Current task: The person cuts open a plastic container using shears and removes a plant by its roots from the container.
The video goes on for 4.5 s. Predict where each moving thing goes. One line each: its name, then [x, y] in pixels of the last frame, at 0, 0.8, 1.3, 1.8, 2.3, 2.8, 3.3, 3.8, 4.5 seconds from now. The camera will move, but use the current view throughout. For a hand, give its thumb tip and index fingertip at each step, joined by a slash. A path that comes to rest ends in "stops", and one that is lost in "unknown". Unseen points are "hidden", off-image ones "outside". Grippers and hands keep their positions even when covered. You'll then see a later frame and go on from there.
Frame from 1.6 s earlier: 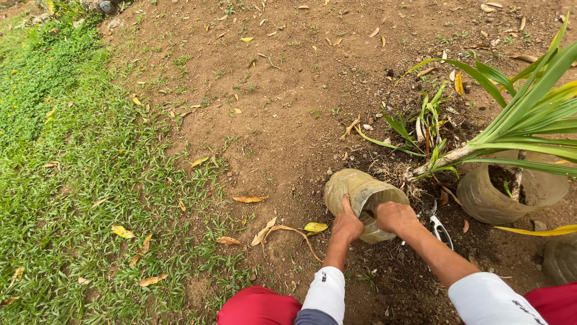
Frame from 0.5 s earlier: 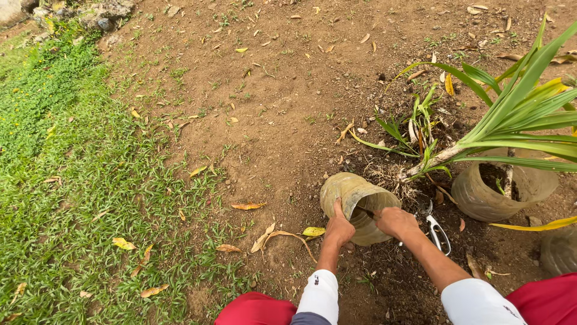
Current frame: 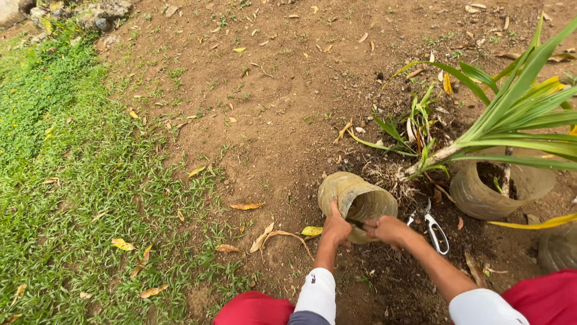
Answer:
empty cut plastic container: [355, 206] [354, 150] [385, 141] [374, 147] [357, 146] [345, 192] [364, 203] stops
wooden-handled garden knife: [361, 225] [437, 223] [443, 207] [425, 184] [420, 175] [412, 177] [390, 232] [397, 226] [382, 223]
left hand: [347, 228]/[331, 193] [337, 190]/[358, 169] [362, 182]/[386, 167] [354, 185]/[374, 171] [343, 187]/[354, 158] [318, 196]/[315, 186] [367, 201]/[343, 187] [380, 212]/[363, 186] [373, 212]/[357, 186]
right hand: [370, 230]/[369, 224] [452, 238]/[447, 238] [460, 223]/[456, 223] [428, 203]/[428, 196] [425, 200]/[430, 191] [427, 201]/[428, 190] [402, 243]/[406, 240] [413, 243]/[399, 220] [399, 232]/[401, 236]

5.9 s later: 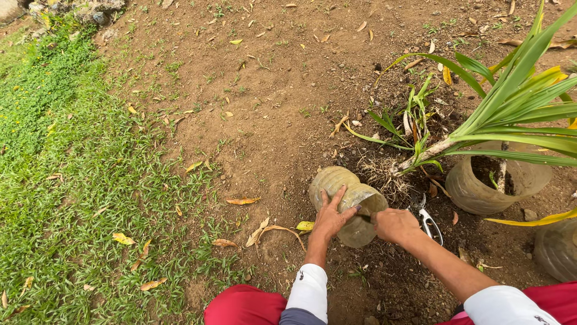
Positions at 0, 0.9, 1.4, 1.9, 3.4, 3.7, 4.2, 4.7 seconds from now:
empty cut plastic container: [348, 205] [328, 202] [343, 210] [350, 212] [345, 206] stops
wooden-handled garden knife: [367, 218] [357, 205] [367, 224] [371, 236] [361, 220] [355, 220] [357, 223] [374, 239]
left hand: [358, 210]/[344, 184] [312, 199]/[301, 186] [326, 234]/[314, 208] [336, 243]/[322, 212] [329, 231]/[317, 204] [328, 234]/[319, 209] [330, 236]/[321, 208] [334, 226]/[318, 205]
right hand: [380, 228]/[381, 228] [372, 221]/[370, 204] [373, 234]/[373, 224] [383, 247]/[380, 235] [376, 231]/[372, 226] [364, 233]/[360, 226] [363, 233]/[363, 224] [404, 249]/[389, 235]

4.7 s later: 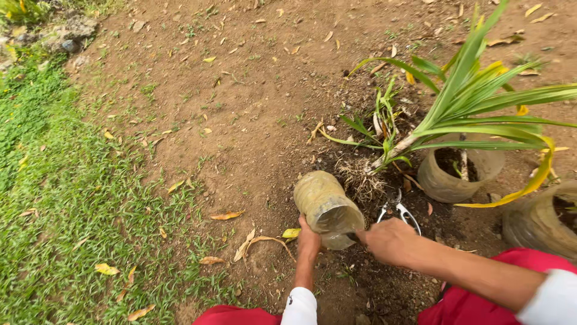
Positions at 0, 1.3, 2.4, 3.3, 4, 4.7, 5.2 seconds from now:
empty cut plastic container: [327, 209] [329, 199] [338, 151] [321, 217] [301, 214] [308, 213] [314, 213]
wooden-handled garden knife: [352, 236] [342, 212] [405, 193] [363, 194] [340, 192] [351, 205] [354, 204]
left hand: [317, 228]/[301, 209] [320, 230]/[300, 202] [314, 189]/[334, 173] [288, 230]/[277, 216] [309, 221]/[307, 217] [317, 237]/[318, 230] [320, 243]/[319, 234]
right hand: [380, 243]/[366, 231] [351, 218]/[355, 219] [417, 200]/[423, 200] [371, 202]/[368, 188] [354, 204]/[352, 193] [360, 222]/[361, 206] [362, 220]/[366, 208]

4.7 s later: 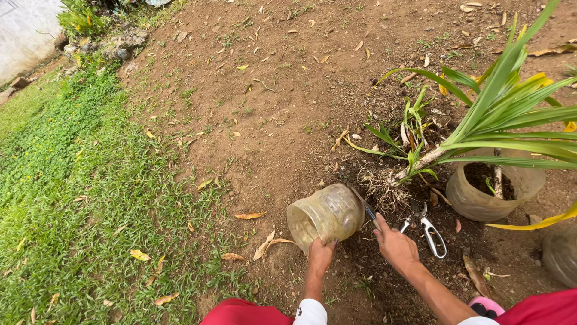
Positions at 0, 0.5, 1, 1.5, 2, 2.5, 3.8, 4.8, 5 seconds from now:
wooden-handled garden knife: [370, 212] [373, 212] [367, 229] [378, 227] [382, 224] [373, 222] [379, 222] [375, 218] [366, 225]
left hand: [333, 243]/[335, 236] [336, 249]/[336, 240] [327, 223]/[329, 214] [319, 219]/[318, 211] [316, 218]/[313, 215] [316, 219]/[312, 215] [315, 217]/[307, 213] [338, 234]/[331, 225] [321, 218]/[320, 218]
right hand: [378, 230]/[380, 214] [380, 228]/[385, 217] [374, 247]/[375, 244] [386, 247]/[384, 249] [388, 241]/[385, 245] [381, 235]/[388, 230] [383, 238]/[382, 240] [383, 236]/[383, 240] [375, 244]/[375, 246]

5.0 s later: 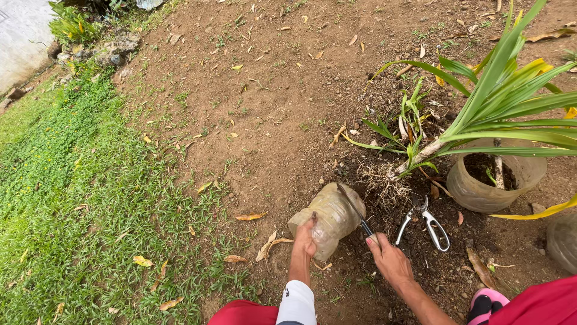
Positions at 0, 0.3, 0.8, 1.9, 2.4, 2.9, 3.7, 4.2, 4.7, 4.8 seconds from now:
empty cut plastic container: [327, 219] [327, 219] [328, 218] [325, 203] [285, 219] [285, 222] [293, 214] stops
wooden-handled garden knife: [363, 222] [380, 216] [373, 223] [369, 217] [382, 238] [394, 260] stops
large leafy plant with bare roots: [453, 135] [453, 135] [453, 135] [453, 135] [453, 135] [453, 135] [453, 135] [453, 135] [384, 123] [364, 121]
left hand: [317, 217]/[317, 216] [312, 217]/[318, 214] [313, 214]/[318, 212] [335, 228]/[336, 217] [305, 230]/[305, 218] [309, 226]/[306, 215] [336, 212]/[319, 195] [414, 176]/[393, 148] [384, 167]/[377, 163] [377, 167]/[372, 165]
right hand: [372, 241]/[374, 243] [385, 235]/[384, 237] [375, 243]/[371, 248] [377, 236]/[378, 239] [386, 255]/[394, 253] [403, 278]/[408, 269] [410, 258]/[413, 248] [415, 230]/[428, 221] [393, 236]/[423, 210] [396, 240]/[424, 212]

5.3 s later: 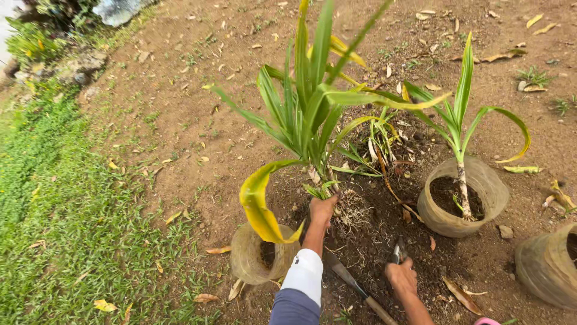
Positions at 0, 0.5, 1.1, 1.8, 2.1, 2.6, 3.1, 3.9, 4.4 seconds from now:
large leafy plant with bare roots: [308, 153] [278, 156] [264, 168] [275, 165] [278, 164] [280, 155] [274, 160] [275, 155] [283, 154]
left hand: [337, 193]/[333, 198] [323, 192]/[322, 194] [337, 203]/[332, 198] [323, 200]/[323, 196] [325, 196]/[322, 192] [328, 191]/[326, 187] [332, 197]/[329, 189] [332, 188]/[328, 183] [333, 193]/[325, 188]
right hand: [392, 270]/[411, 260] [385, 222]/[387, 225] [365, 195]/[373, 190] [351, 197]/[356, 190] [364, 196]/[378, 191] [370, 200]/[376, 191] [370, 194]/[369, 191] [377, 193]/[376, 194] [378, 196]/[382, 199]

